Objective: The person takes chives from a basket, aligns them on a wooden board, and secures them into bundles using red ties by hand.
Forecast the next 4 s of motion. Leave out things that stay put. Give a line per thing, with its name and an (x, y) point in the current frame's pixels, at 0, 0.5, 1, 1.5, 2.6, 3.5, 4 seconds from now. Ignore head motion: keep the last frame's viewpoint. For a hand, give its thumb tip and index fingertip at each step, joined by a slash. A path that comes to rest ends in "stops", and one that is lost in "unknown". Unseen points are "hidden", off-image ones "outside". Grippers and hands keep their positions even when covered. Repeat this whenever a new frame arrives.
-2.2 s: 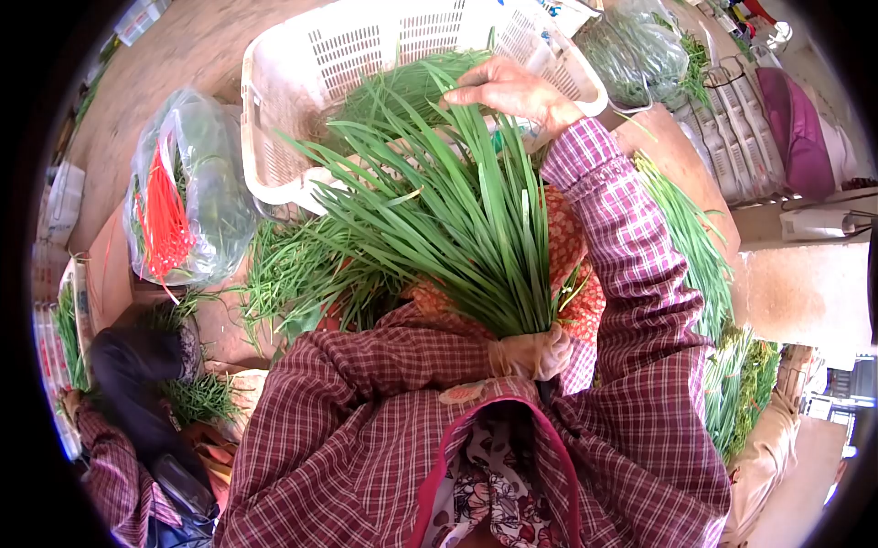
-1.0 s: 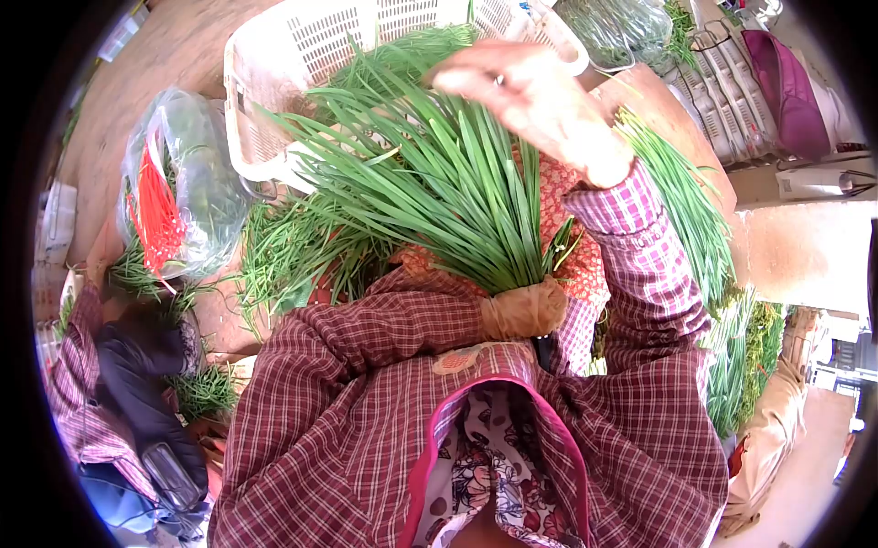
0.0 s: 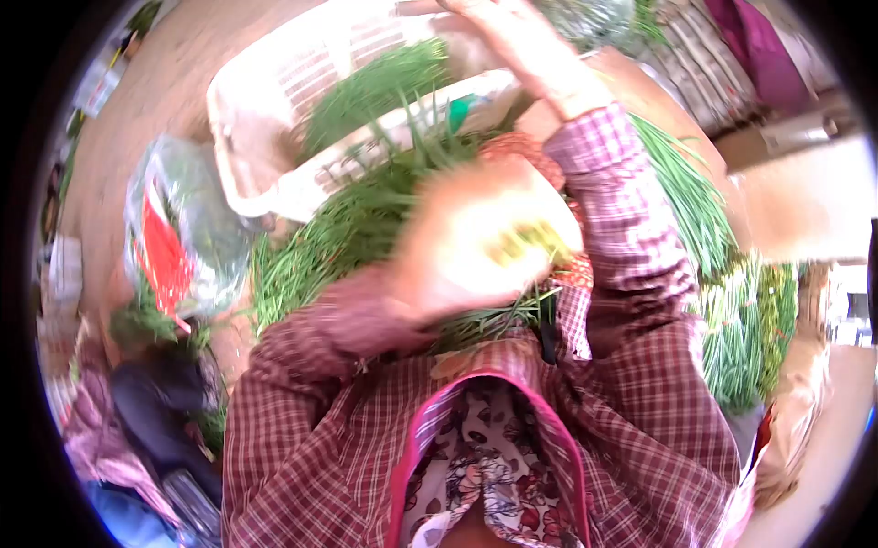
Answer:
bunch of trimmed green chives: (432, 185) (307, 25) (752, 40) (600, 133) (576, 101) (562, 95) (543, 127)
right hand: outside (512, 119)/(522, 80) (673, 83)/(780, 38) (713, 185)/(712, 187) (707, 183)/(708, 182) (682, 190)/(682, 190) (673, 167)/(676, 167)

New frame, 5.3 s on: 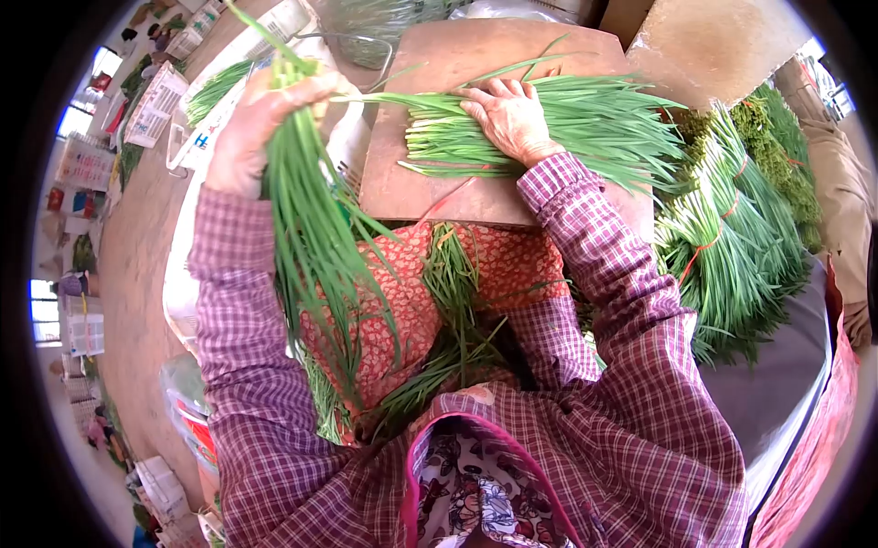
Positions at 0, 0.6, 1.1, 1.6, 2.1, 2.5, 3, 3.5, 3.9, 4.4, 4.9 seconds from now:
bunch of trimmed green chives: (309, 212) (134, 303) (301, 240) (316, 239) (349, 230) (330, 225) (309, 234) (347, 212) (364, 212) (367, 207) (320, 213)
left hand: (325, 77)/(329, 79) (131, 197)/(155, 127) (372, 133)/(383, 106) (372, 136)/(379, 130) (403, 121)/(399, 120) (363, 103)/(367, 101) (372, 150)/(373, 147) (400, 119)/(401, 110) (413, 126)/(406, 119) (407, 123)/(401, 115) (378, 137)/(383, 124)
right hand: (465, 108)/(461, 92) (481, 71)/(472, 64) (524, 71)/(538, 80) (463, 223)/(417, 208) (470, 237)/(452, 216) (486, 223)/(479, 208) (520, 222)/(507, 205) (520, 81)/(513, 60) (619, 33)/(619, 13) (443, 126)/(443, 93) (448, 109)/(450, 88)

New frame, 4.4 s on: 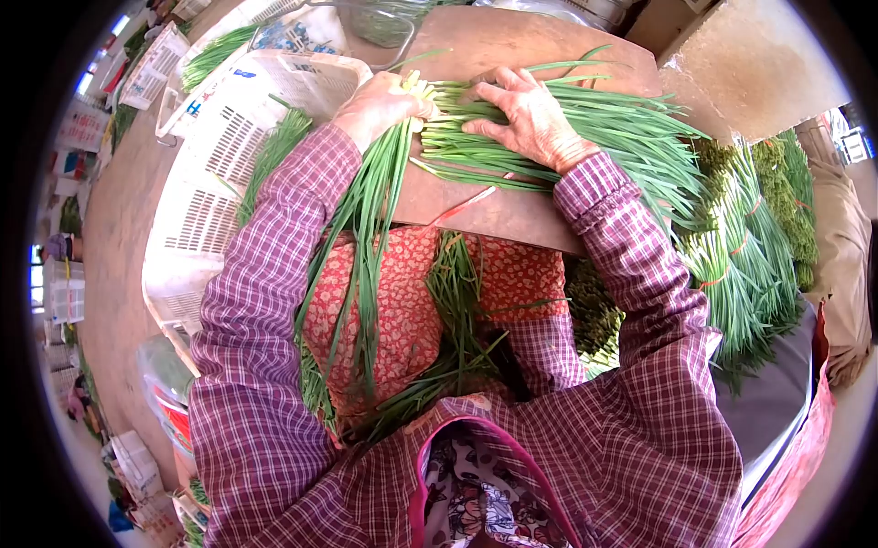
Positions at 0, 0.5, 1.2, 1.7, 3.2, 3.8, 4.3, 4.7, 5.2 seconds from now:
bunch of trimmed green chives: (373, 203) (324, 212) (366, 218) (376, 213) (253, 283) (321, 410) (341, 385) (351, 402) (356, 404)
left hand: (429, 115)/(422, 104) (401, 132)/(405, 116) (416, 130)/(412, 123) (436, 126)/(418, 113) unknown
right hand: (470, 126)/(475, 89) (478, 107)/(483, 84) (472, 118)/(475, 101) (474, 112)/(476, 98) (144, 335)/(143, 152) (313, 360)/(334, 299) (282, 307)/(309, 268) (296, 308)/(282, 285) (274, 317)/(246, 242)

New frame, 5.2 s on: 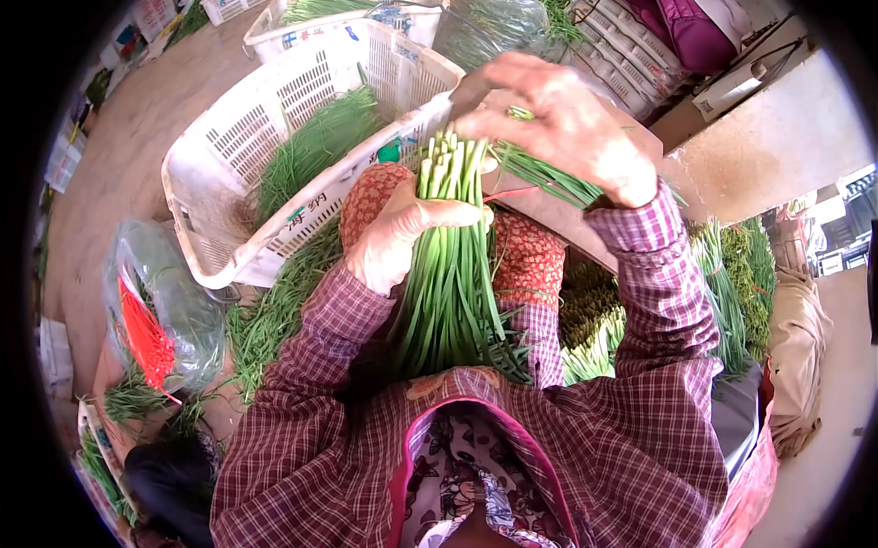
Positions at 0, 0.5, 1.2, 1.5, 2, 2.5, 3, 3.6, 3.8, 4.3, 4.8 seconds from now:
bunch of trimmed green chives: (446, 258) (460, 264) (470, 272) (461, 258) (431, 232) (547, 148) (572, 160) (571, 161) (577, 162) (609, 172) (594, 179)
left hand: (475, 216)/(488, 173) (496, 231)/(497, 179) (515, 249)/(517, 207) (481, 237)/(507, 187) (411, 144)/(439, 135) (368, 34)/(419, 22) (506, 91)/(501, 60) (501, 92)/(487, 64) (496, 99)/(497, 80) (423, 145)/(436, 103) (532, 112)/(526, 91)

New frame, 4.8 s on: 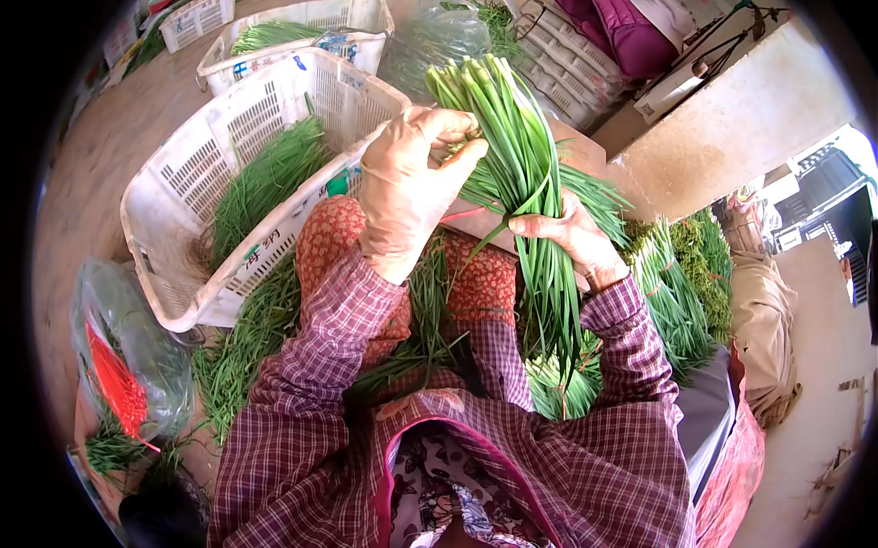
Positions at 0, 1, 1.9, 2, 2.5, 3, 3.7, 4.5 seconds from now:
bunch of trimmed green chives: (535, 199) (601, 164) (549, 181) (544, 179) (544, 179) (544, 179) hidden hidden
left hand: (470, 142)/(464, 123) (430, 153)/(414, 105) (484, 155)/(506, 124) (484, 176)/(502, 163) (483, 205)/(495, 187) (490, 188)/(499, 181) (497, 177)/(489, 178) (242, 199)/(237, 198)
right hand: (511, 227)/(507, 194) (597, 170)/(600, 124) (514, 163)/(514, 142) (514, 161)/(514, 143) (505, 179)/(514, 143) (507, 174)/(515, 143) (510, 175)/(517, 141) (369, 111)/(367, 89)

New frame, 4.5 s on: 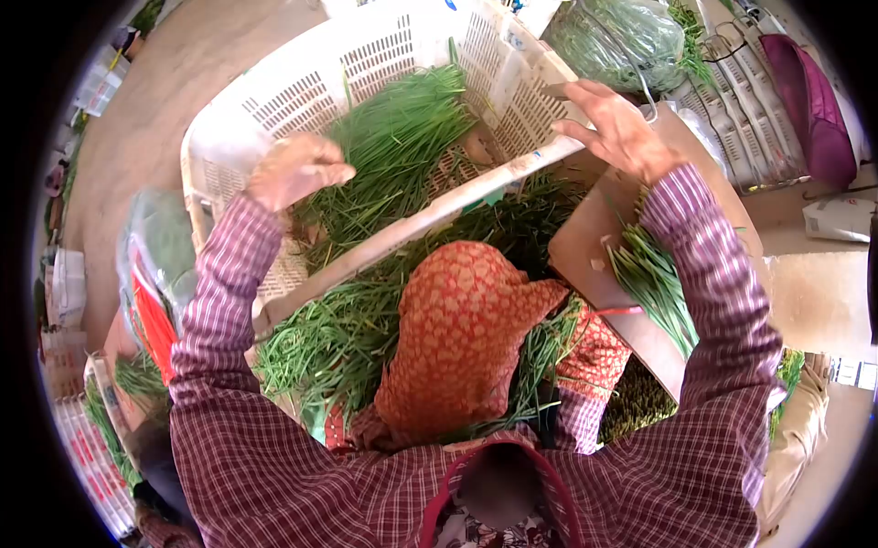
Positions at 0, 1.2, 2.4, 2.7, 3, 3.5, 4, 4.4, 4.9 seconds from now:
white plastic basket: (384, 151) (410, 149) (375, 138) stops
bunch of chives with straggly leaves: hidden (413, 122) (331, 57) (290, 61) (214, 131) (180, 213) (177, 240) (180, 301) (211, 258)
left hand: (345, 187)/(339, 179) (425, 111)/(408, 98) (325, 43)/(327, 37) (282, 48)/(296, 31) (222, 130)/(246, 101) (109, 194)/(175, 101) (240, 328)/(211, 233) (230, 388)/(199, 318) (198, 316)/(164, 269)
right hand: (561, 125)/(562, 87) (533, 136)/(540, 134) (395, 70)/(427, 41) (296, 2)/outside (162, 106)/(194, 46) (211, 306)/(238, 206) (290, 409)/(315, 348) (264, 256)/(299, 199) (475, 294)/(504, 75)

